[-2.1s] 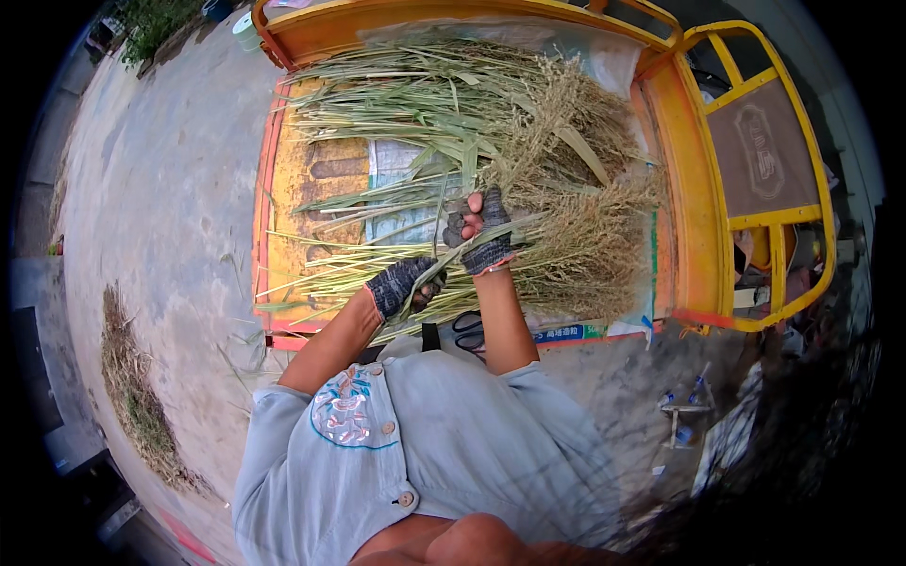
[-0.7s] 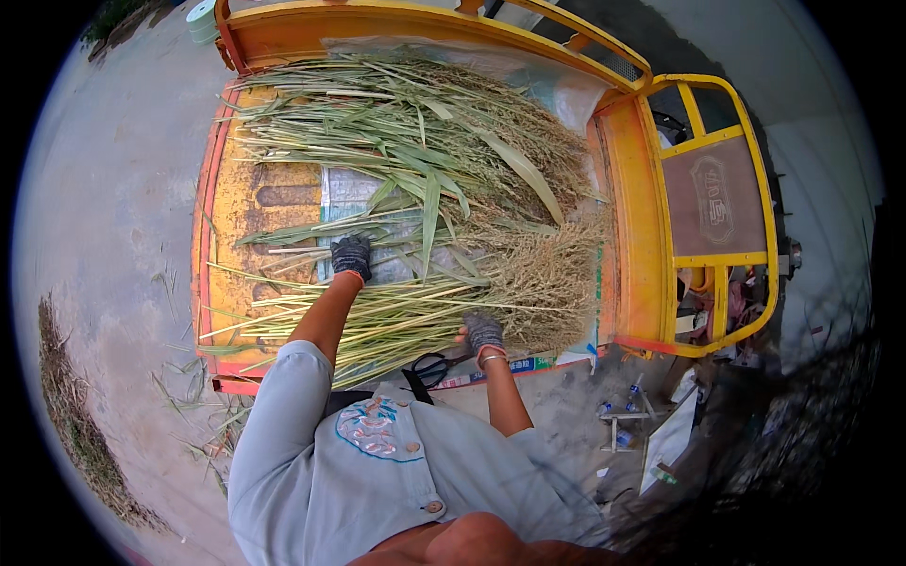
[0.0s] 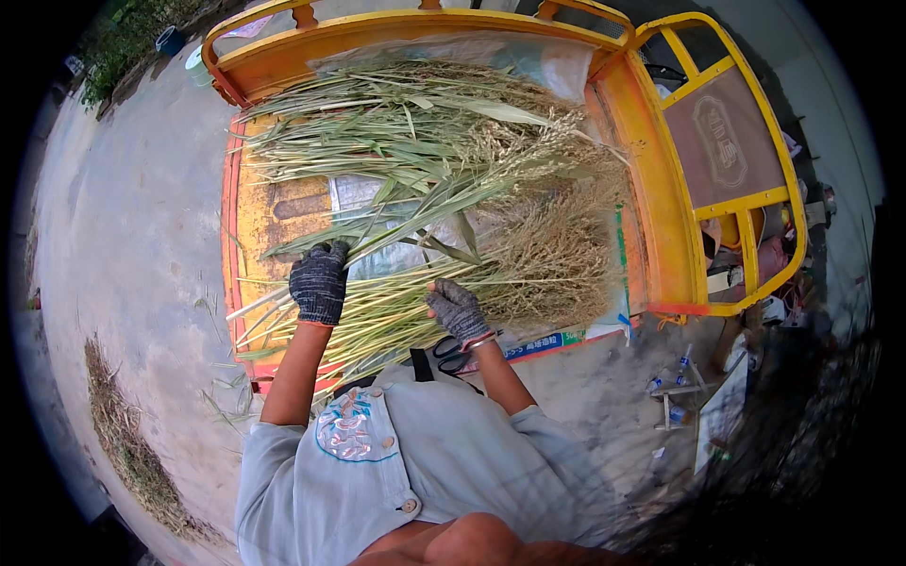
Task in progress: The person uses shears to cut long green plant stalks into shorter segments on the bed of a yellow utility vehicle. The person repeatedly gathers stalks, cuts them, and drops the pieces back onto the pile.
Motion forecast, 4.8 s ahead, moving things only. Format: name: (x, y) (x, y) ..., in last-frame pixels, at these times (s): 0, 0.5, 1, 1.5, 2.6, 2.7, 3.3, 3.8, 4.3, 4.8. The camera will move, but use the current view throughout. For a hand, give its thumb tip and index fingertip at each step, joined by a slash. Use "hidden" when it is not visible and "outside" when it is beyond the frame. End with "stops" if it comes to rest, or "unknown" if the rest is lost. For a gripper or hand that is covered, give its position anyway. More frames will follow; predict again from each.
small bunch of leafy stalks: (418, 219) (437, 283) (444, 293) (450, 310) (437, 289) (434, 290) (441, 297) (452, 293) (454, 288) (448, 284)
left hand: (343, 264)/(342, 251) (375, 329)/(374, 311) (386, 318)/(382, 308) (370, 366)/(365, 354) (385, 329)/(380, 315) (390, 323)/(386, 314) (363, 343)/(365, 351) (250, 443)/(237, 447) (402, 290)/(394, 278) (407, 303)/(397, 293)
right hand: (431, 296)/(434, 287) (478, 257)/(473, 265) (504, 270)/(498, 276) (555, 260)/(541, 256) (473, 238)/(477, 247) (467, 241)/(471, 250) (514, 241)/(510, 249) (549, 251)/(543, 257) (522, 268)/(516, 276) (483, 255)/(475, 253)

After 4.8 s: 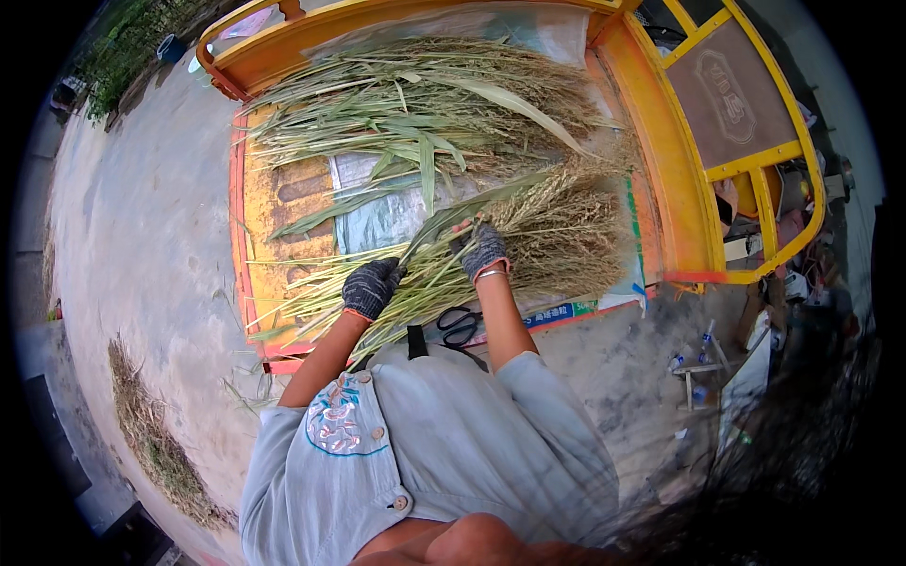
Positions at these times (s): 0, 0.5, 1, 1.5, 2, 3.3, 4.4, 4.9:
small bunch of leafy stalks: (439, 248) (444, 261) (439, 273) (447, 274) (442, 269) (447, 269) hidden hidden
left hand: (403, 271)/(394, 262) (392, 302)/(386, 301) (248, 415)/(229, 422) (412, 268)/(403, 258) (414, 288)/(404, 294) (268, 359)/(264, 362) (311, 380)/(308, 381) (298, 356)/(295, 355)
right hand: (482, 220)/(474, 219) (509, 219)/(499, 220) (510, 227)/(500, 237) (501, 235)/(494, 240) (507, 223)/(497, 237) (535, 221)/(520, 221) (410, 190)/(411, 195) (410, 168)/(410, 168)

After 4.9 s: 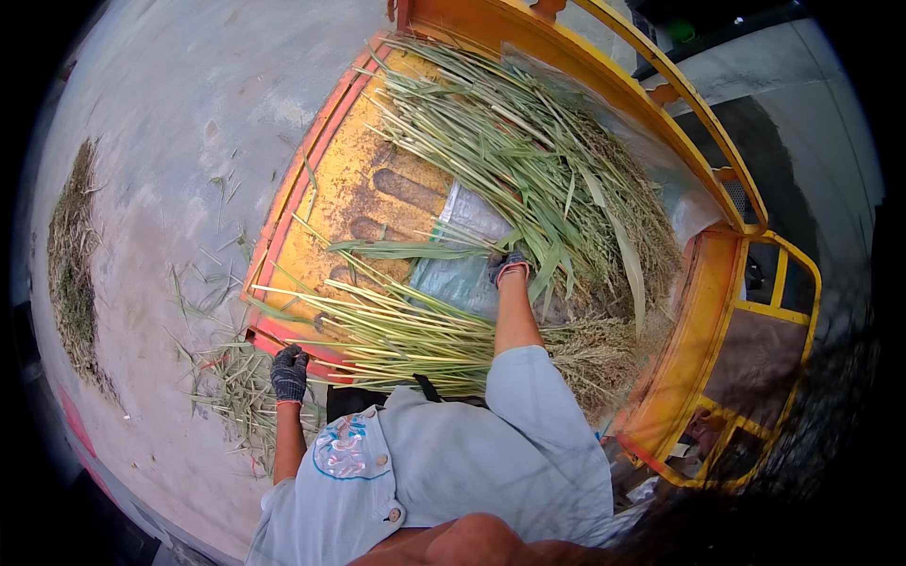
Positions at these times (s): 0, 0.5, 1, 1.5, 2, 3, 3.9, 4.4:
broad-leaved stalk with seed head: (453, 250) (507, 348) (524, 373) (495, 364) (508, 379) (544, 379) hidden hidden
left hand: (304, 352)/(299, 346) (434, 322)/(436, 287) (202, 386)/(168, 366) (456, 380)/(454, 370) (446, 391)/(442, 394) (199, 403)/(186, 395) (429, 379)/(444, 359) (460, 307)/(470, 299)
right hand: (521, 245)/(520, 244) (501, 321)/(496, 318) (466, 354)/(470, 343) (399, 392)/(400, 376) (472, 347)/(473, 338) (608, 341)/(603, 345) (524, 364)/(520, 364) (520, 351)/(542, 326)

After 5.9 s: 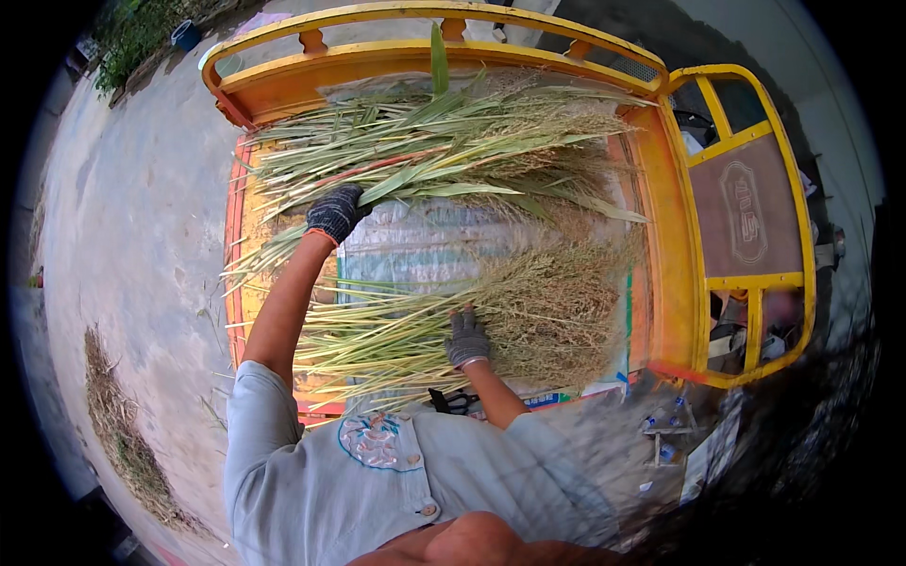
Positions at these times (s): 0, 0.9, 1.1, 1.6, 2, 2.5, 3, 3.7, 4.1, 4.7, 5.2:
black shears: (452, 403) (452, 403) (452, 403) (452, 403) (463, 402) (469, 405) (417, 395) (356, 387) (356, 383) (359, 359) (325, 373)
large bunch of leafy stalks: (425, 167) (416, 247) (416, 247) (416, 247) (416, 247) (416, 247) (416, 247) hidden hidden hidden hidden
left hand: (368, 209)/(358, 199) (339, 353)/(328, 344) (356, 389)/(346, 380) (299, 327)/(295, 328) (304, 303)/(303, 300) (313, 305)/(310, 301) (311, 338)/(307, 332) (339, 372)/(339, 375) (235, 388)/(217, 383) (298, 303)/(295, 300) (312, 366)/(306, 360)
right hand: (449, 339)/(455, 311) (469, 396)/(474, 383) (463, 394)/(465, 380) (473, 403)/(474, 394) (458, 404)/(463, 416) (462, 405)/(472, 414) (432, 400)/(421, 405) (357, 393)/(365, 386) (361, 395)/(366, 385) (358, 375)/(368, 364) (325, 385)/(338, 377)

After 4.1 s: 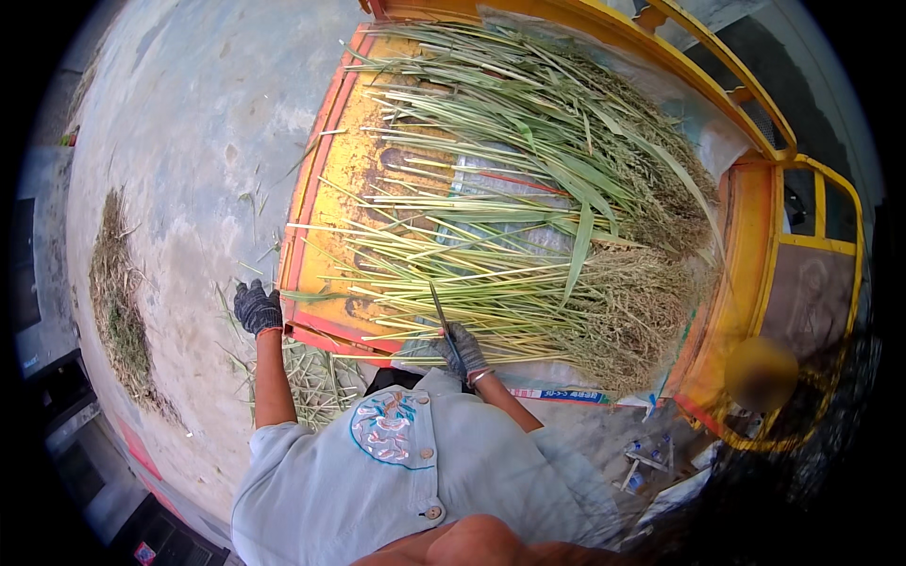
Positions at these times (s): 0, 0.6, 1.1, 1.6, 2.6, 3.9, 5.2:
black shears: (446, 330) (459, 304) (413, 308) (446, 316) (462, 287) (443, 280) (466, 274)
left hand: (281, 291)/(260, 280) (388, 217)/(386, 213) (390, 293)/(386, 285) (276, 255)/(265, 254) (445, 270)/(440, 262) (404, 239)/(399, 230) (428, 202)/(424, 200)
right hand: (432, 339)/(441, 330) (438, 318)/(450, 309) (397, 318)/(413, 312) (429, 329)/(438, 321) (438, 292)/(452, 291) (420, 302)/(439, 287) (442, 288)/(457, 285)

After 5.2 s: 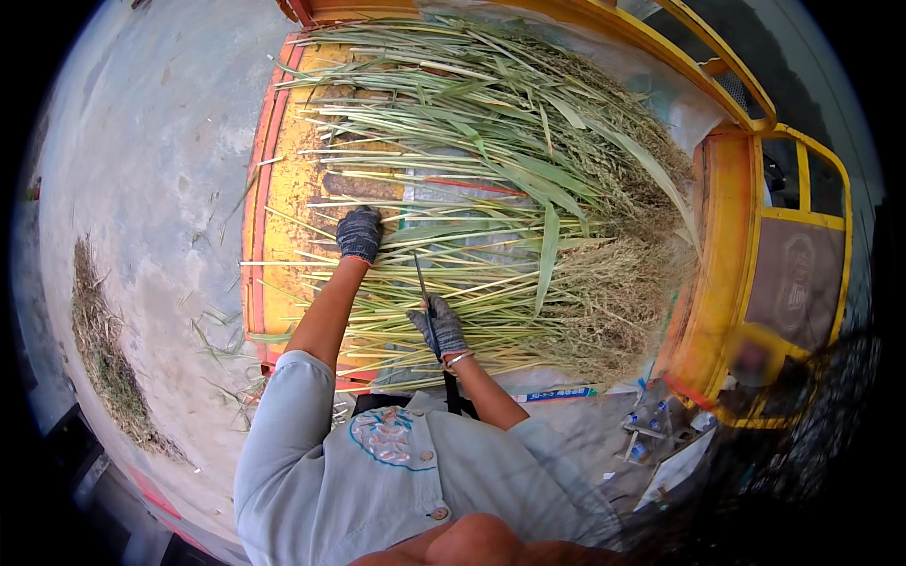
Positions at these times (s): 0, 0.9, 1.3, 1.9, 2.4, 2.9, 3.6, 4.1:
black shears: (426, 304) (410, 316) (423, 327) (410, 318) (373, 317) (404, 328) (384, 322) (360, 329)
left hand: (379, 223)/(374, 221) (308, 296)/(300, 293) (316, 229)/(304, 220) (327, 238)/(327, 230) (348, 306)/(343, 300) (249, 281)/(227, 274) (319, 260)/(315, 252) (330, 312)/(327, 307)
right hand: (407, 314)/(422, 306) (394, 328)/(411, 323) (411, 340)/(417, 334) (395, 333)/(407, 322) (357, 332)/(374, 320) (389, 340)/(401, 334) (370, 342)/(385, 322) (346, 344)/(360, 336)

